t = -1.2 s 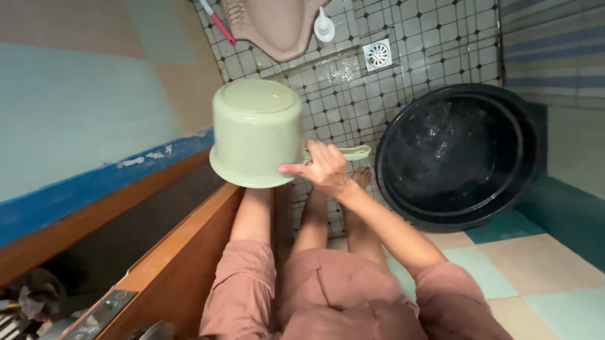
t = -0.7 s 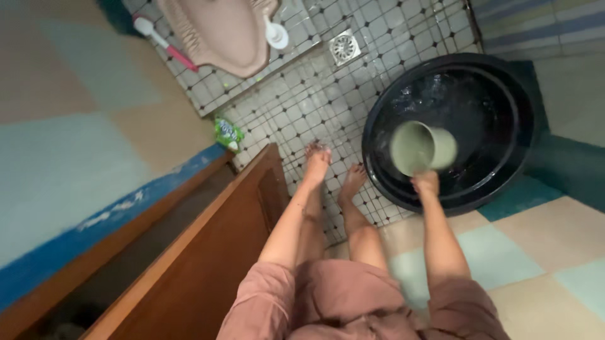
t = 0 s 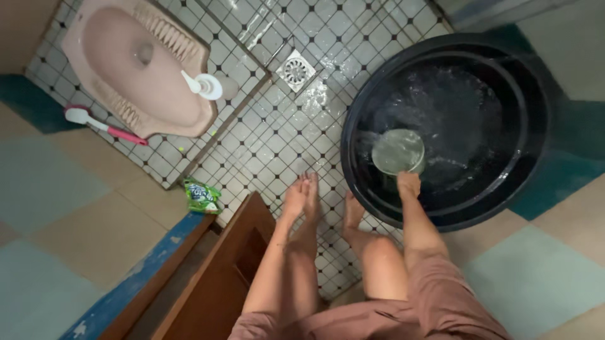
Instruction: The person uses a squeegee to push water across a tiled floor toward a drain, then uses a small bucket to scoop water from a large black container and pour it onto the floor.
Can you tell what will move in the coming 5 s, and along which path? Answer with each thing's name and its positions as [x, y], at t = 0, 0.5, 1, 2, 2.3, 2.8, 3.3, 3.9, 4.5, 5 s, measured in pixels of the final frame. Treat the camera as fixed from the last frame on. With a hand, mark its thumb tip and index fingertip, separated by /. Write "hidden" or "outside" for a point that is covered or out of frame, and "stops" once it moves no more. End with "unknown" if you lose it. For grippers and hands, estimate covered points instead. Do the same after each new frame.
pale green plastic water dipper: [398, 153] [475, 88] outside outside outside outside outside [398, 5] outside [577, 29]
left hand: [308, 181]/[308, 182] [340, 171]/[340, 181] [368, 176]/[364, 188] outside [602, 135]/[583, 136] [441, 53]/[446, 53] [401, 16]/[404, 20] [383, 14]/[377, 17] [399, 71]/[389, 73] [495, 84]/[485, 81]
right hand: [401, 166]/[399, 172] [483, 87]/[468, 95] outside/[592, 128] outside outside [583, 76]/[602, 70] [488, 52]/[516, 41] [401, 27]/[391, 45] [460, 52]/[451, 64] [555, 80]/[527, 82]

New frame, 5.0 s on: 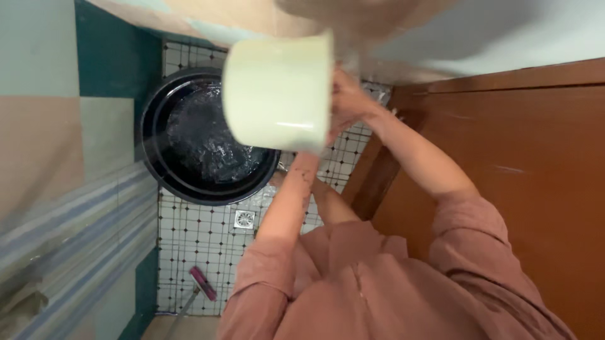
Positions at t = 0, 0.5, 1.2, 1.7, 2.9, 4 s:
pale green plastic water dipper: [279, 93] [352, 107] [356, 99] [397, 50] [339, 215] outside
left hand: [325, 93]/[326, 92] [330, 95]/[335, 104] [341, 163]/[349, 170] [381, 187]/[389, 189] [364, 237]/[364, 232] outside
right hand: [308, 97]/[313, 100] [345, 101]/[339, 102] [387, 107]/[394, 108] [423, 66]/[421, 49] [361, 215]/[370, 215] outside

